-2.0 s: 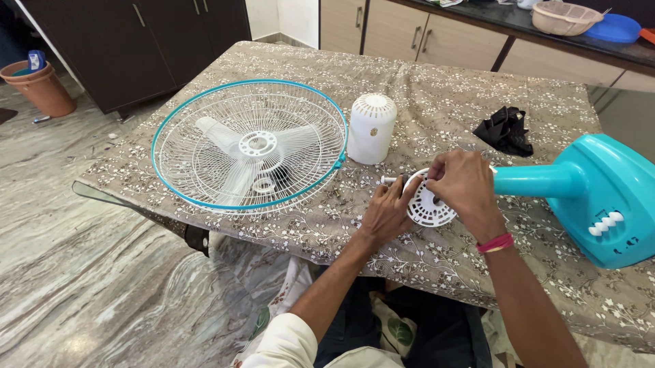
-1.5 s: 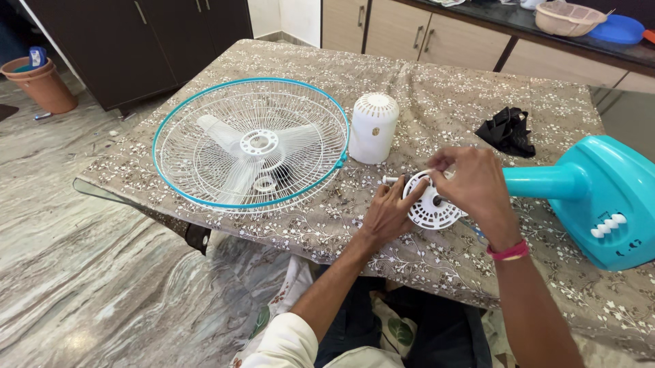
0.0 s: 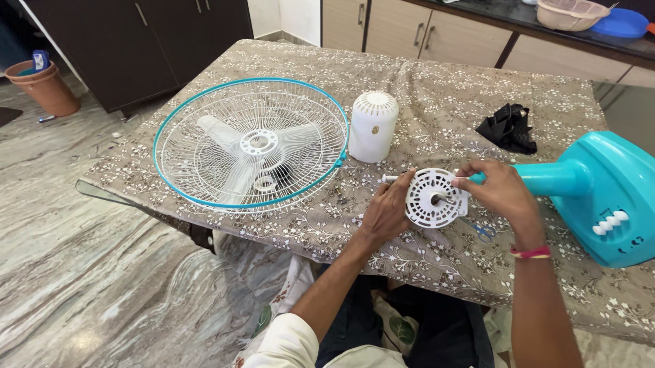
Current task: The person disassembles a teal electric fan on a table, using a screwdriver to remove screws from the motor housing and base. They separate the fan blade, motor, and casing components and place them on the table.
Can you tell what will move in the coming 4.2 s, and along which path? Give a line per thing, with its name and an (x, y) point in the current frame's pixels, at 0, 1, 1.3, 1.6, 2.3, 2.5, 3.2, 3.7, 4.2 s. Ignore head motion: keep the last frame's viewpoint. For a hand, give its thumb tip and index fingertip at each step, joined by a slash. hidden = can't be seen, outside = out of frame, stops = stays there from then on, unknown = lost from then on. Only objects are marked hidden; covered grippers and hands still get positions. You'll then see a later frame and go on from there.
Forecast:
white perforated motor cover plate: (434, 197) (441, 189) (464, 177) (406, 153) (355, 171) stops
yellow screwdriver: hidden (483, 239) (504, 237) hidden hidden hidden (540, 250) (524, 251) (522, 244)
left hand: (418, 211)/(408, 169) (420, 205)/(406, 172) (423, 210)/(404, 172) (415, 210)/(403, 180) (418, 215)/(401, 196) (419, 219)/(404, 181) (395, 206)/(403, 172) (391, 204)/(405, 169) (396, 203)/(403, 165)
right hand: (453, 183)/(461, 175) (469, 183)/(464, 184) (503, 180)/(499, 178) (420, 181)/(423, 173) (380, 178)/(373, 167) (403, 170)/(396, 159) (518, 182)/(523, 203) (533, 199)/(549, 203) (568, 207)/(562, 216)

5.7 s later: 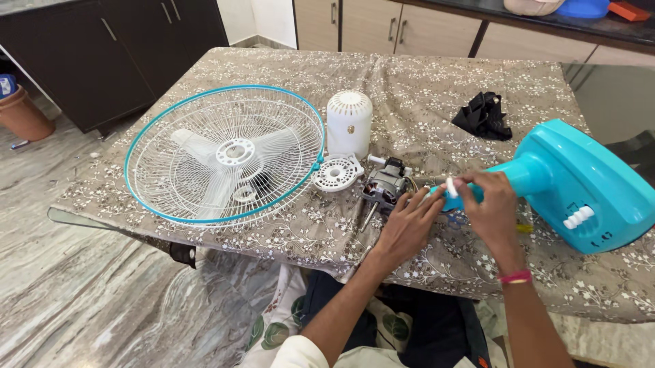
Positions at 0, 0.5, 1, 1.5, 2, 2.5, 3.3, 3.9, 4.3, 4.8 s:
white wing knob: (451, 187) (451, 184) (445, 187) (445, 185) (451, 185) (449, 183) (450, 183) (448, 184) (454, 161) (418, 206)
left hand: (431, 219)/(441, 197) (428, 217)/(434, 200) (429, 217)/(437, 192) (423, 222)/(447, 206) (425, 221)/(441, 191) (422, 223)/(450, 203) (422, 223)/(443, 192) (422, 221)/(442, 192) (427, 214)/(439, 189) (405, 198)/(407, 193)
right hand: (456, 182)/(457, 176) (463, 181)/(453, 170) (469, 189)/(445, 181) (457, 189)/(437, 173) (442, 187)/(459, 181) (461, 189)/(457, 173) (459, 186)/(446, 182) (442, 190)/(447, 179) (450, 166)/(450, 158) (418, 197)/(420, 186)

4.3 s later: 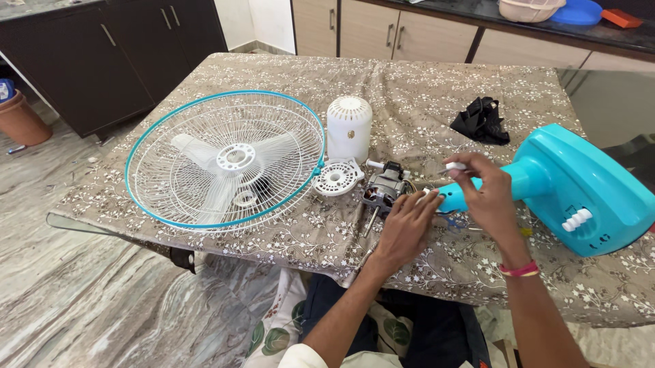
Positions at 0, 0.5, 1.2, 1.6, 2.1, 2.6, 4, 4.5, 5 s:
metal fan motor: (385, 188) (385, 188) (385, 188) (385, 188) (385, 188) (390, 188) (403, 179) (409, 182) (403, 187)
teal fan stand with base: (561, 184) (561, 184) (561, 184) (561, 184) (561, 184) (563, 184) (558, 196) (543, 180) (547, 181)
white wing knob: (455, 167) (420, 211) (329, 199) (330, 206) (340, 205) stops
left hand: (429, 219)/(440, 194) (406, 203)/(409, 198) (319, 203)/(323, 200) (321, 214)/(325, 211) (325, 205)/(334, 198) (395, 217)/(371, 183) (414, 190)/(392, 173) (414, 193)/(396, 182) (372, 185)/(359, 173)
right hand: (451, 171)/(451, 163) (420, 202)/(422, 191) (447, 207)/(448, 200) (450, 208)/(450, 203) (496, 201)/(501, 198) (517, 188)/(503, 183) (505, 181)/(516, 181) (490, 182)/(487, 190) (463, 205)/(464, 204)

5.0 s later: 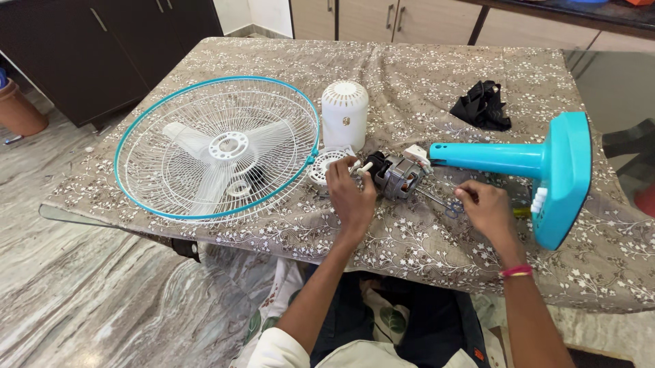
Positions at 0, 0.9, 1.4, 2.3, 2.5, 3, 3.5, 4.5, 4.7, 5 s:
metal fan motor: (398, 175) (398, 175) (398, 175) (380, 173) stops
black gearbox cover with white pull knob: (369, 165) (369, 165) (369, 165) (369, 165) (369, 165) (369, 165) (357, 176) (333, 191) stops
left hand: (365, 174)/(352, 162) (361, 181)/(359, 164) (365, 173)/(361, 170) (347, 188)/(340, 193) (323, 194)/(323, 203) (318, 195)/(317, 190) (374, 180)/(364, 160) (326, 196)/(328, 182) (340, 195)/(337, 177) (327, 186)/(333, 173)
right hand: (459, 193)/(460, 192) (446, 191)/(447, 188) (431, 193)/(431, 187) (374, 185)/(372, 164) (371, 178)/(364, 169) (366, 178)/(363, 164) (373, 198)/(370, 151) (379, 195)/(377, 150) (378, 194)/(377, 149) (369, 200)/(366, 157)

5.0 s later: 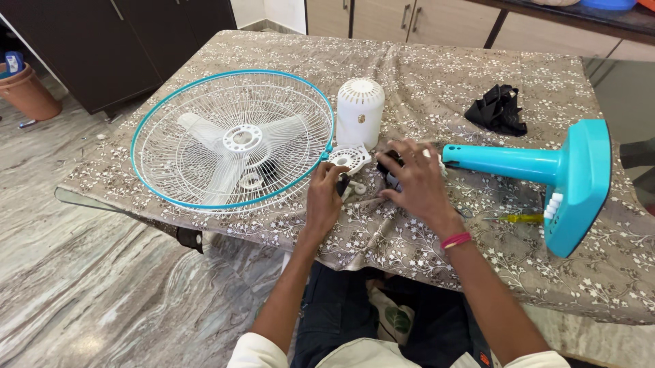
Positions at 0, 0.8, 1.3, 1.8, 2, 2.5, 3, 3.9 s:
metal fan motor: (393, 171) (409, 175) (415, 177) (415, 166) (414, 156) (419, 137) (414, 137) (408, 139)
small blue wire piece: (462, 213) (462, 213) (462, 213) (467, 215) (472, 212) (479, 210) (477, 210) hidden
left hand: (340, 183)/(347, 170) (378, 205)/(377, 196) (424, 207)/(398, 165) (425, 180)/(400, 151) (421, 166)/(395, 139) (412, 132)/(407, 123) (404, 127)/(402, 119) (432, 193)/(419, 171)
right hand: (381, 199)/(381, 156) (479, 195)/(469, 187) (472, 218)/(467, 211) (465, 223)/(476, 213) (475, 218)/(486, 214) (481, 215)/(484, 205) (483, 212)/(483, 206) (438, 199)/(441, 184)

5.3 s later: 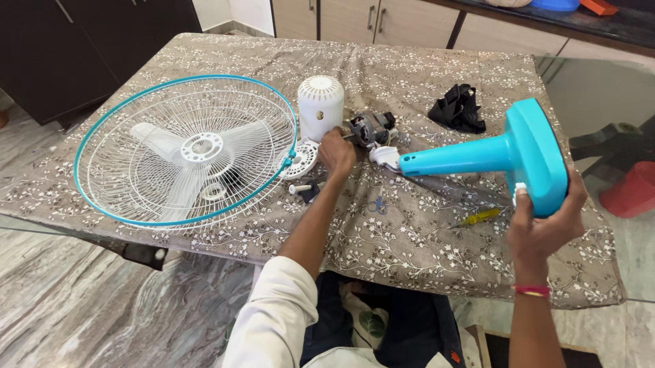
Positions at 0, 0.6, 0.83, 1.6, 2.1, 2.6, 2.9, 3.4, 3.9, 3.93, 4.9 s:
teal fan stand with base: (518, 156) (518, 156) (499, 161) (412, 193) (435, 188) stops
yellow screwdriver: (478, 217) (478, 217) (478, 217) (478, 217) (497, 219) (509, 220) (538, 208) (432, 211) (403, 206) (402, 205) (393, 207)
left hand: (342, 141)/(342, 135) (376, 161)/(380, 152) (406, 202)/(407, 177) (370, 210)/(349, 178) (397, 211)/(366, 180) (375, 195)/(374, 182) (375, 196)/(372, 184) (379, 202)/(375, 170) (376, 202)/(377, 168) (376, 202)/(377, 168) (376, 208)/(375, 169)
right hand: (525, 191)/(567, 174) (519, 182)/(566, 163) (487, 184)/(524, 165) (439, 188)/(432, 182) (484, 221)/(477, 204) (504, 218)/(510, 212) (533, 207)/(539, 204) (419, 197)/(432, 191) (394, 192)/(409, 193) (393, 192)/(408, 194) (387, 194)/(399, 189)

